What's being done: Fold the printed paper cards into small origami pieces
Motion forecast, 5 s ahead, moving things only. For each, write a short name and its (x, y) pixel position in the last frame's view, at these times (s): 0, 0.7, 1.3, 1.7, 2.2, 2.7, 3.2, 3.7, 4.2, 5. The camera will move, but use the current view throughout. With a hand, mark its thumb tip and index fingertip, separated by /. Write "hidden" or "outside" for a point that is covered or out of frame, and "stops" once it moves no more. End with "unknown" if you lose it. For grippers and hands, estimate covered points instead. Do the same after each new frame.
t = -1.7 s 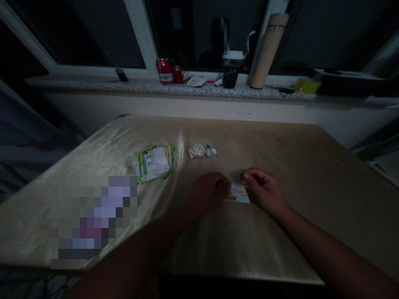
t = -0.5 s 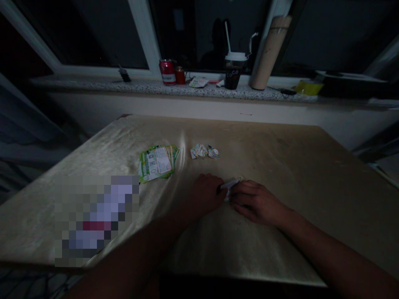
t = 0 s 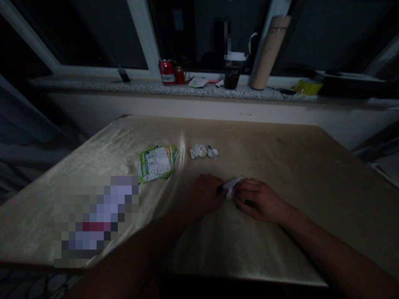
right hand: (238, 203)/(235, 204) (238, 202)/(235, 204) (237, 198)/(233, 200) (237, 198)/(234, 200) (237, 199)/(235, 200) (238, 198)/(235, 200) (236, 199)/(233, 201) (236, 198)/(233, 199) (235, 197)/(234, 200) (236, 193)/(237, 197)

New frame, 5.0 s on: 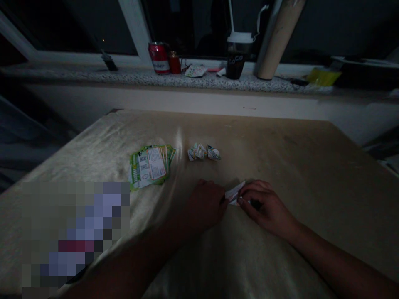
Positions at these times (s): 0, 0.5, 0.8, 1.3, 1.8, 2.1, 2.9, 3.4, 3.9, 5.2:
folded printed paper card: (234, 194) (235, 200) (236, 197) (236, 197) (241, 189) (241, 190) (244, 190) (243, 191) stops
left hand: (229, 200)/(222, 203) (231, 202)/(225, 208) (230, 201)/(225, 208) (229, 201)/(225, 207) (231, 192)/(229, 197) (231, 194)/(228, 201) (237, 194)/(238, 193) (238, 193)/(241, 196) (235, 191)/(238, 197) (236, 189)/(235, 191)
right hand: (240, 201)/(240, 206) (239, 200)/(240, 206) (240, 198)/(240, 204) (241, 197)/(242, 203) (244, 195)/(243, 199) (245, 193)/(243, 199) (248, 190)/(246, 195) (249, 189)/(246, 193) (247, 189)/(246, 194) (244, 194)/(246, 196)

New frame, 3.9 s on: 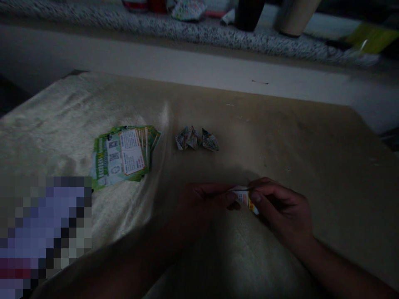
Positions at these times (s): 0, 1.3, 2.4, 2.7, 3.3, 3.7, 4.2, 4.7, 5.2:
left hand: (235, 196)/(239, 203) (237, 194)/(235, 194) (235, 192)/(233, 195) (237, 192)/(233, 199) (236, 193)/(230, 200) unknown
right hand: (252, 194)/(250, 201) (247, 198)/(249, 202) (246, 193)/(245, 192) (246, 190)/(246, 196) (246, 192)/(248, 198) (245, 193)/(245, 198) (247, 192)/(243, 195) (247, 192)/(244, 194) (247, 192)/(242, 191)

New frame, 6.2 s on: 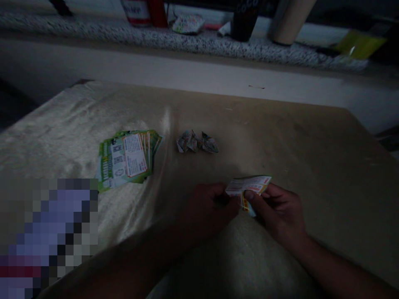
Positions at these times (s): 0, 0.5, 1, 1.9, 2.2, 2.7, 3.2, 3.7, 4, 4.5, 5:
folded printed paper card: (247, 190) (249, 190) (249, 191) (251, 187) (252, 186) (249, 193) (247, 187) (233, 181) (242, 198) (231, 205) (232, 206)
left hand: (240, 199)/(238, 205) (242, 201)/(237, 209) (245, 206)/(238, 217) (247, 212)/(244, 219) (245, 215)/(241, 219) (241, 194)/(239, 203) (238, 194)/(238, 199) (232, 190)/(225, 185) (230, 197)/(232, 192) (228, 195)/(223, 199) (231, 196)/(228, 198)
right hand: (245, 192)/(240, 190) (247, 192)/(243, 188) (246, 196)/(244, 191) (250, 190)/(245, 187) (251, 189)/(246, 184) (248, 191)/(246, 191) (249, 191)/(247, 191) (248, 197)/(247, 196) (249, 201)/(246, 201) (236, 200)/(237, 204) (235, 198)/(239, 205)

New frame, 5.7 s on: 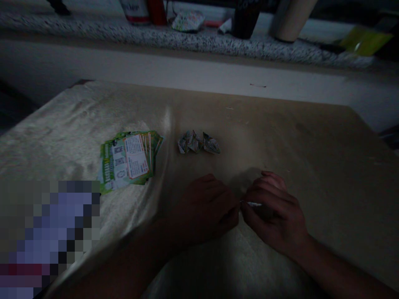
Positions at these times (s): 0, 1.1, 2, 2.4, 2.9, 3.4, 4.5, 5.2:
folded printed paper card: (247, 204) (238, 203) (231, 192) (238, 200) (242, 197) (237, 197) (239, 187) (239, 186)
left hand: (237, 204)/(234, 212) (231, 197)/(230, 199) (220, 182)/(222, 192) (223, 190)/(227, 202) (224, 203)/(226, 200) (223, 202)/(223, 203) (226, 191)/(224, 189) (226, 189)/(221, 193)
right hand: (244, 203)/(246, 208) (246, 198)/(243, 202) (251, 188)/(246, 175) (248, 196)/(240, 189) (247, 198)/(239, 189) (250, 205)/(239, 200) (245, 192)/(245, 195) (245, 189)/(247, 197)

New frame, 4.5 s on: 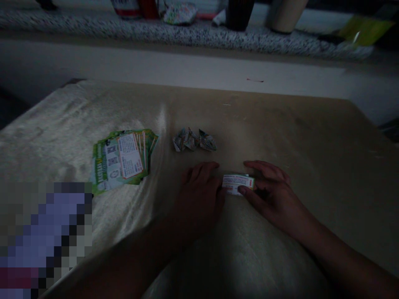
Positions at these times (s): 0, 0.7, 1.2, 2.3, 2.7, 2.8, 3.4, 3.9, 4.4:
folded printed paper card: (237, 184) (237, 183) (236, 183) (236, 182) (236, 181) (236, 181) (235, 180) (238, 186) (244, 200)
left hand: (224, 189)/(222, 187) (223, 187)/(219, 191) (225, 188)/(220, 191) (227, 187)/(220, 191) (226, 187)/(220, 191) (225, 187)/(220, 192) (226, 185)/(222, 191) (231, 197)/(226, 172) (236, 201)/(236, 201)
right hand: (243, 189)/(244, 193) (243, 186)/(245, 194) (242, 187)/(245, 193) (234, 189)/(237, 183) (236, 189)/(238, 186) (239, 189)/(243, 191) (246, 195)/(247, 186) (251, 196)/(246, 195) (251, 202)/(248, 203)

